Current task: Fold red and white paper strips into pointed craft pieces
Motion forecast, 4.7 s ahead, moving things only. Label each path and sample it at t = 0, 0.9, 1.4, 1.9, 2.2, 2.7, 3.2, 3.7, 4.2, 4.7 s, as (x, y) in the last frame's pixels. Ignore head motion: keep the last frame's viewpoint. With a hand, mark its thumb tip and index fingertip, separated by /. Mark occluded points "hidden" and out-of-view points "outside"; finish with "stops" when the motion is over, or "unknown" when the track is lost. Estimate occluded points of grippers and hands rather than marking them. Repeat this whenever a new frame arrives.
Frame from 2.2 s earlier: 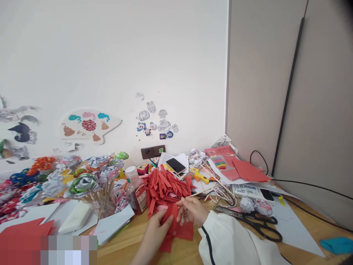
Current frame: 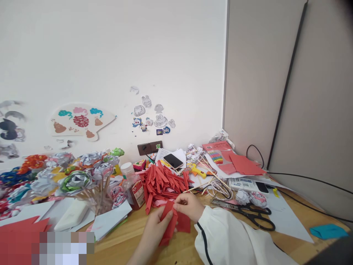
red paper strip: (169, 219) (171, 222) (176, 228) (174, 229) (174, 228) (177, 231) (178, 232) (179, 232) (180, 229) (170, 202)
left hand: (175, 210)/(175, 215) (168, 207)/(169, 202) (173, 209)/(172, 216) (175, 212)/(172, 218) (172, 211)/(171, 218) (175, 214)/(172, 221) (176, 217)/(172, 223) (174, 212)/(170, 223) (178, 219)/(175, 219) (164, 202)/(159, 205)
right hand: (175, 206)/(174, 209) (173, 208)/(179, 216) (177, 210)/(182, 216) (175, 212)/(178, 217) (176, 211)/(177, 216) (175, 212)/(176, 217) (175, 213)/(176, 218) (174, 222)/(177, 221) (174, 216)/(178, 217) (178, 199)/(179, 198)

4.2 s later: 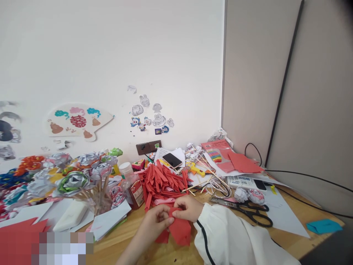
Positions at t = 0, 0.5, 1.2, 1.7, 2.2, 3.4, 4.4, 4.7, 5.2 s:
red paper strip: (179, 227) (169, 200) (171, 206) (171, 207) (172, 211) (174, 211) (167, 202) (169, 204) (169, 204)
left hand: (177, 218)/(174, 218) (163, 201)/(158, 204) (163, 205)/(165, 200) (162, 206)/(164, 202) (166, 207)/(164, 206) (168, 209)/(168, 209) (166, 203)/(163, 203) (164, 204)/(162, 205) (162, 203)/(162, 199)
right hand: (174, 215)/(177, 216) (177, 198)/(178, 197) (179, 197)/(177, 195) (179, 196)/(176, 196) (179, 202)/(174, 202) (180, 201)/(179, 204) (171, 211)/(170, 207) (174, 204)/(175, 210) (176, 200)/(171, 198)

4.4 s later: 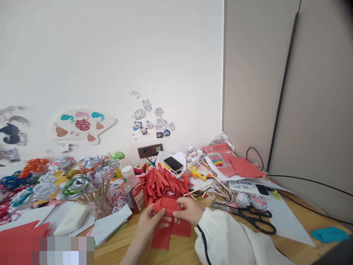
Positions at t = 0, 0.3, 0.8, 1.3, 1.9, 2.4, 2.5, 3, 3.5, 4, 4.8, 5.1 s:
red paper strip: (168, 206) (170, 209) (170, 208) (170, 211) (172, 214) (175, 217) (175, 217) (176, 219) (173, 215) (173, 212) stops
left hand: (167, 208)/(164, 208) (165, 208)/(163, 210) (163, 207)/(163, 203) (165, 206)/(164, 205) (170, 211)/(168, 212) (172, 214)/(172, 217) (172, 214)/(172, 217) (173, 217)/(173, 218) (170, 212)/(168, 214) (170, 211)/(173, 206) (170, 212)/(173, 206) (171, 214)/(173, 207)
right hand: (173, 215)/(171, 212) (175, 209)/(176, 215) (177, 205)/(172, 203) (178, 207)/(171, 206) (175, 210)/(172, 210) (178, 210)/(175, 217) (177, 211)/(174, 217) (178, 215)/(175, 217) (178, 221)/(171, 209) (178, 213)/(171, 210) (178, 203)/(175, 209) (178, 202)/(175, 207)

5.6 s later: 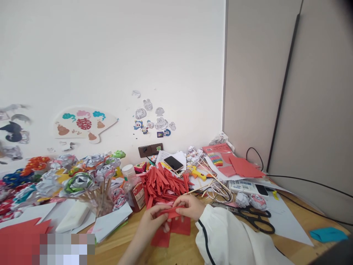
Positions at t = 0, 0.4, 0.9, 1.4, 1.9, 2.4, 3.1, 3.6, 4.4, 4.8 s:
red paper strip: (172, 213) (172, 210) (167, 210) (167, 210) (167, 208) (167, 208) (165, 203) (164, 205) (187, 183) (186, 180)
red paper strip: (162, 236) (162, 236) (162, 236) (162, 236) (162, 236) (162, 236) (162, 236) (162, 236) (162, 236) (166, 216)
left hand: (171, 215)/(172, 209) (165, 211)/(164, 209) (167, 207)/(168, 206) (164, 205)/(165, 205) (164, 205)/(165, 203) (164, 204)/(164, 206) (157, 200)/(155, 191) (155, 200)/(153, 191) (160, 208)/(157, 201) (165, 222)/(168, 207)
right hand: (176, 211)/(172, 208) (174, 219)/(169, 207) (175, 211)/(173, 211) (173, 209)/(174, 209) (174, 208)/(173, 204) (173, 208)/(174, 208) (179, 210)/(174, 203) (175, 207)/(177, 213) (189, 185)/(188, 190) (185, 195)/(183, 192)

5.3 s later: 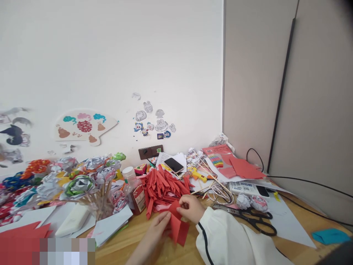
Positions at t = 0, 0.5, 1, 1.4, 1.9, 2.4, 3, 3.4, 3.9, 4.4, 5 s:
red paper strip: (176, 220) (167, 224) (170, 224) (177, 218) (177, 219) (176, 219) (175, 216) (176, 215) (175, 214) (176, 220) (169, 221)
left hand: (173, 212)/(178, 212) (170, 214)/(175, 213) (177, 220)/(178, 215) (179, 222)/(180, 227) (180, 221)/(180, 227) (179, 221)/(179, 226) (183, 229)/(179, 227) (184, 231)/(180, 229) (181, 228)/(177, 227) (176, 216)/(185, 230) (175, 213)/(175, 212)
right hand: (178, 209)/(179, 210) (181, 207)/(174, 207) (177, 207)/(177, 205) (179, 202)/(178, 199) (179, 200)/(179, 197) (175, 212)/(177, 213) (174, 215)/(176, 215) (176, 213)/(179, 214) (182, 194)/(184, 200) (181, 198)/(180, 201) (176, 205)/(173, 208)

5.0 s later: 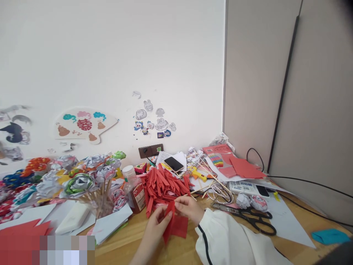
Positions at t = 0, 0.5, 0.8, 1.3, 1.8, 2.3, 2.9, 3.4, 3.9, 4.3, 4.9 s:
red paper strip: (169, 220) (169, 222) (170, 225) (168, 228) (172, 229) (176, 234) (177, 237) (178, 243) (181, 245) (181, 240) (169, 201)
left hand: (175, 211)/(175, 211) (173, 212)/(173, 215) (174, 214)/(175, 217) (173, 212)/(174, 217) (169, 207)/(171, 219) (169, 208)/(175, 213) (172, 213)/(171, 219) (175, 220)/(172, 223) (178, 224)/(173, 227) (177, 222)/(173, 228) (161, 203)/(163, 213)
right hand: (176, 204)/(173, 207) (174, 210)/(175, 211) (174, 211)/(177, 211) (174, 210)/(179, 220) (177, 211)/(177, 216) (179, 214)/(178, 219) (178, 217)/(178, 222) (178, 218)/(178, 223) (176, 220)/(177, 225) (174, 217)/(176, 222) (177, 202)/(178, 207)

